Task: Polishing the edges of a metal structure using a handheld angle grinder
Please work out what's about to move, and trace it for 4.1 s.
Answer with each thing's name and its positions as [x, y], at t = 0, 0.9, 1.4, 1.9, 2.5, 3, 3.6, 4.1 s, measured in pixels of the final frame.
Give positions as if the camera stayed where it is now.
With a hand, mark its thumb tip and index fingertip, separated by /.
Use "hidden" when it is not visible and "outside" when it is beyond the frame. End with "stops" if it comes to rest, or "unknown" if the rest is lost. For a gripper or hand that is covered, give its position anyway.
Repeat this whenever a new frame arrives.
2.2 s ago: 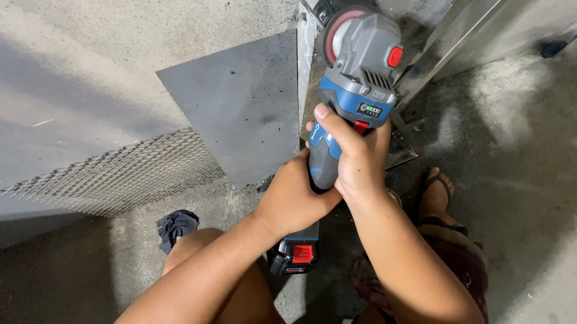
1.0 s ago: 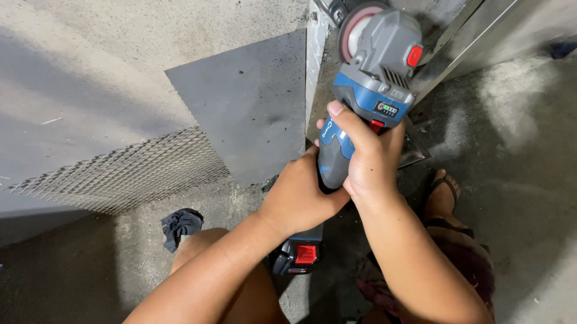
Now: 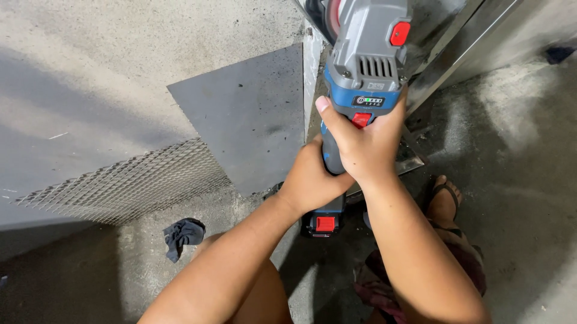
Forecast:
blue and gray cordless angle grinder: [352, 112] [366, 102] [364, 104] [366, 103] [373, 103] [382, 99] [379, 100] [386, 104]
left hand: [359, 167]/[340, 153] [362, 160]/[347, 140] [362, 158]/[346, 142] [365, 168]/[352, 142] [369, 171]/[356, 141] [374, 174]/[361, 137] [378, 175]/[362, 138] [378, 174]/[367, 141]
right hand: [323, 104]/[367, 67] [333, 91]/[383, 54] [331, 91]/[386, 53] [342, 87]/[384, 52] [347, 88]/[380, 56] [357, 87]/[376, 55] [352, 91]/[374, 54] [364, 91]/[393, 61]

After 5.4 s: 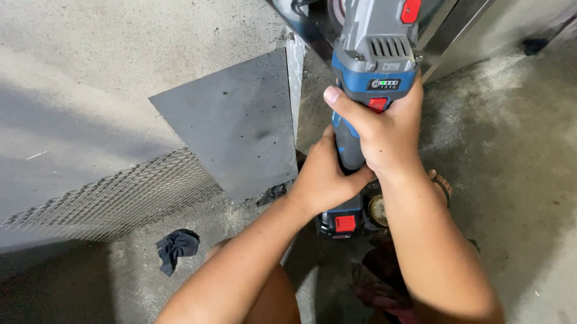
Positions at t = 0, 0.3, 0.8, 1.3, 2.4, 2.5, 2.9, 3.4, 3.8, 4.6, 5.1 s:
blue and gray cordless angle grinder: [364, 105] [370, 102] [363, 106] [360, 107] [356, 132] [351, 140] [338, 153] [336, 146] [339, 153] [334, 145] [341, 152]
left hand: [368, 171]/[353, 138] [371, 173]/[355, 142] [370, 176]/[354, 141] [370, 177]/[355, 139] [345, 193]/[331, 160] [344, 200]/[329, 166] [337, 213]/[316, 184] [342, 203]/[314, 181] [346, 208]/[314, 181] [345, 201]/[316, 178] [351, 207]/[318, 179]
right hand: [339, 95]/[370, 62] [342, 95]/[365, 58] [337, 102]/[360, 61] [335, 105]/[357, 59] [340, 115]/[360, 93] [336, 123]/[356, 100] [318, 132]/[339, 119] [308, 130]/[331, 113] [320, 133]/[342, 122] [303, 133]/[328, 111] [318, 132]/[341, 119]

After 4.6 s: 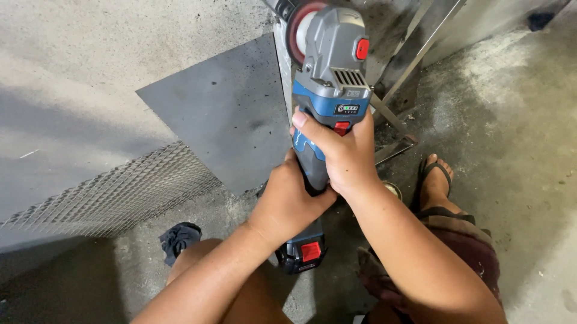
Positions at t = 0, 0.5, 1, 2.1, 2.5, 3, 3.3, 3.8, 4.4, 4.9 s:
blue and gray cordless angle grinder: [323, 128] [330, 135] [321, 131] [321, 134] [322, 135] [319, 129] [321, 127] [325, 133] [333, 145] [336, 142]
left hand: [335, 185]/[307, 163] [342, 190]/[310, 164] [342, 182]/[306, 161] [335, 186]/[307, 161] [337, 187]/[307, 161] [333, 181]/[304, 159] [333, 180]/[305, 157] [325, 189]/[304, 160] [327, 198]/[314, 171] [333, 197]/[322, 173]
right hand: [289, 116]/[314, 92] [305, 114]/[329, 101] [288, 116]/[316, 99] [294, 118]/[322, 104] [296, 116]/[326, 103] [293, 111]/[319, 97] [287, 109]/[316, 94] [300, 109]/[330, 97] [319, 118]/[344, 111] [318, 116]/[342, 110]

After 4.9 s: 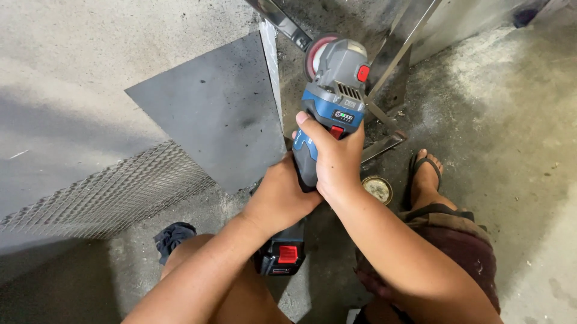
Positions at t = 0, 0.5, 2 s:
right hand: [299, 111]/[324, 104] [301, 111]/[326, 106] [314, 126]/[329, 113]

